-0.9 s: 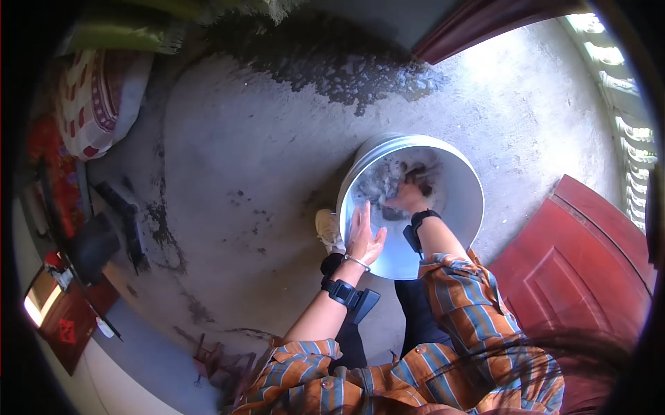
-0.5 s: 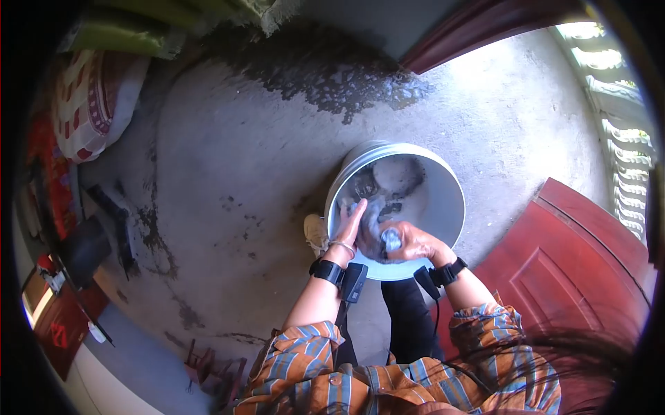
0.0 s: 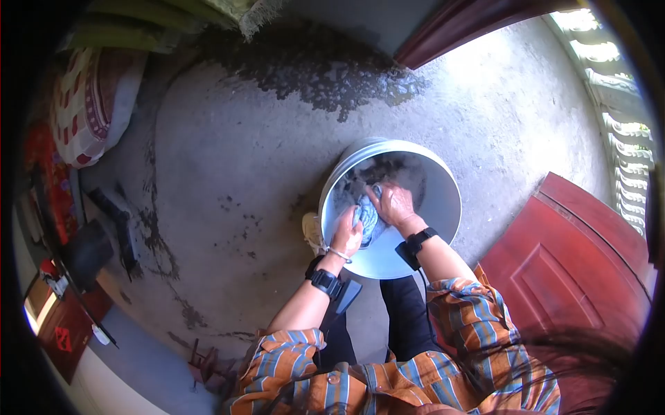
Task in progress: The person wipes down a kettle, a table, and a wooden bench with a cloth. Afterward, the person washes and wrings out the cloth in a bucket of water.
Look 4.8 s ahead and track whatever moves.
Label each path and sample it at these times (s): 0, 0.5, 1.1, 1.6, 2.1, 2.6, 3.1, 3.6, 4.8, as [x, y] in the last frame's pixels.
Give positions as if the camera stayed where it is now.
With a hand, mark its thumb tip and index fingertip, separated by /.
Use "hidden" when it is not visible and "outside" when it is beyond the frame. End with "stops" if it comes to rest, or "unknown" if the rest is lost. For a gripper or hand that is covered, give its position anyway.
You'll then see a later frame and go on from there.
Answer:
blue-gray cloth: [367, 213] [366, 195] [375, 221] [367, 184] [379, 216] [377, 219] [381, 178] [393, 210] [419, 254]
left hand: [360, 217]/[360, 205] [364, 223]/[338, 198] [369, 202]/[379, 201] [362, 222]/[354, 209] [368, 221]/[346, 215] [368, 208]/[380, 208] [359, 231]/[350, 213] [364, 223]/[380, 234] [384, 226]/[405, 219]
right hand: [367, 188]/[376, 191] [375, 210]/[378, 197] [378, 204]/[383, 213] [391, 181]/[387, 161] [385, 249]/[391, 240] [369, 215]/[367, 209] [387, 195]/[394, 183] [396, 234]/[402, 227] [455, 239]/[448, 220]

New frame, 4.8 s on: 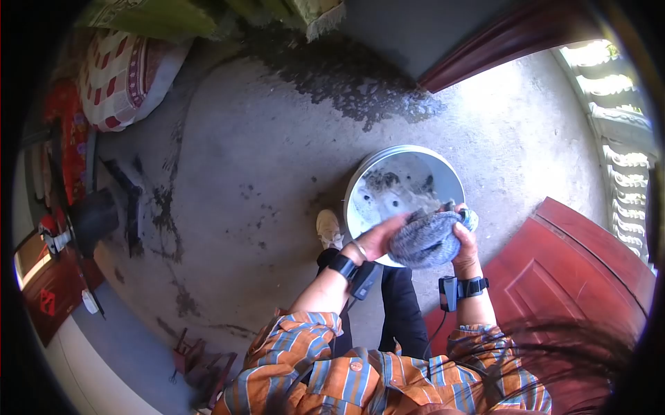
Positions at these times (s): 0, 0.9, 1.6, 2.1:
blue-gray cloth: [428, 239] [418, 236] [398, 232] [416, 240]
left hand: [402, 212]/[417, 212] [417, 241]/[425, 232] [389, 202]/[392, 196] [434, 242]/[435, 234]
right hand: [458, 224]/[454, 211] [421, 210]/[415, 213] [405, 249]/[408, 240] [431, 216]/[423, 217]

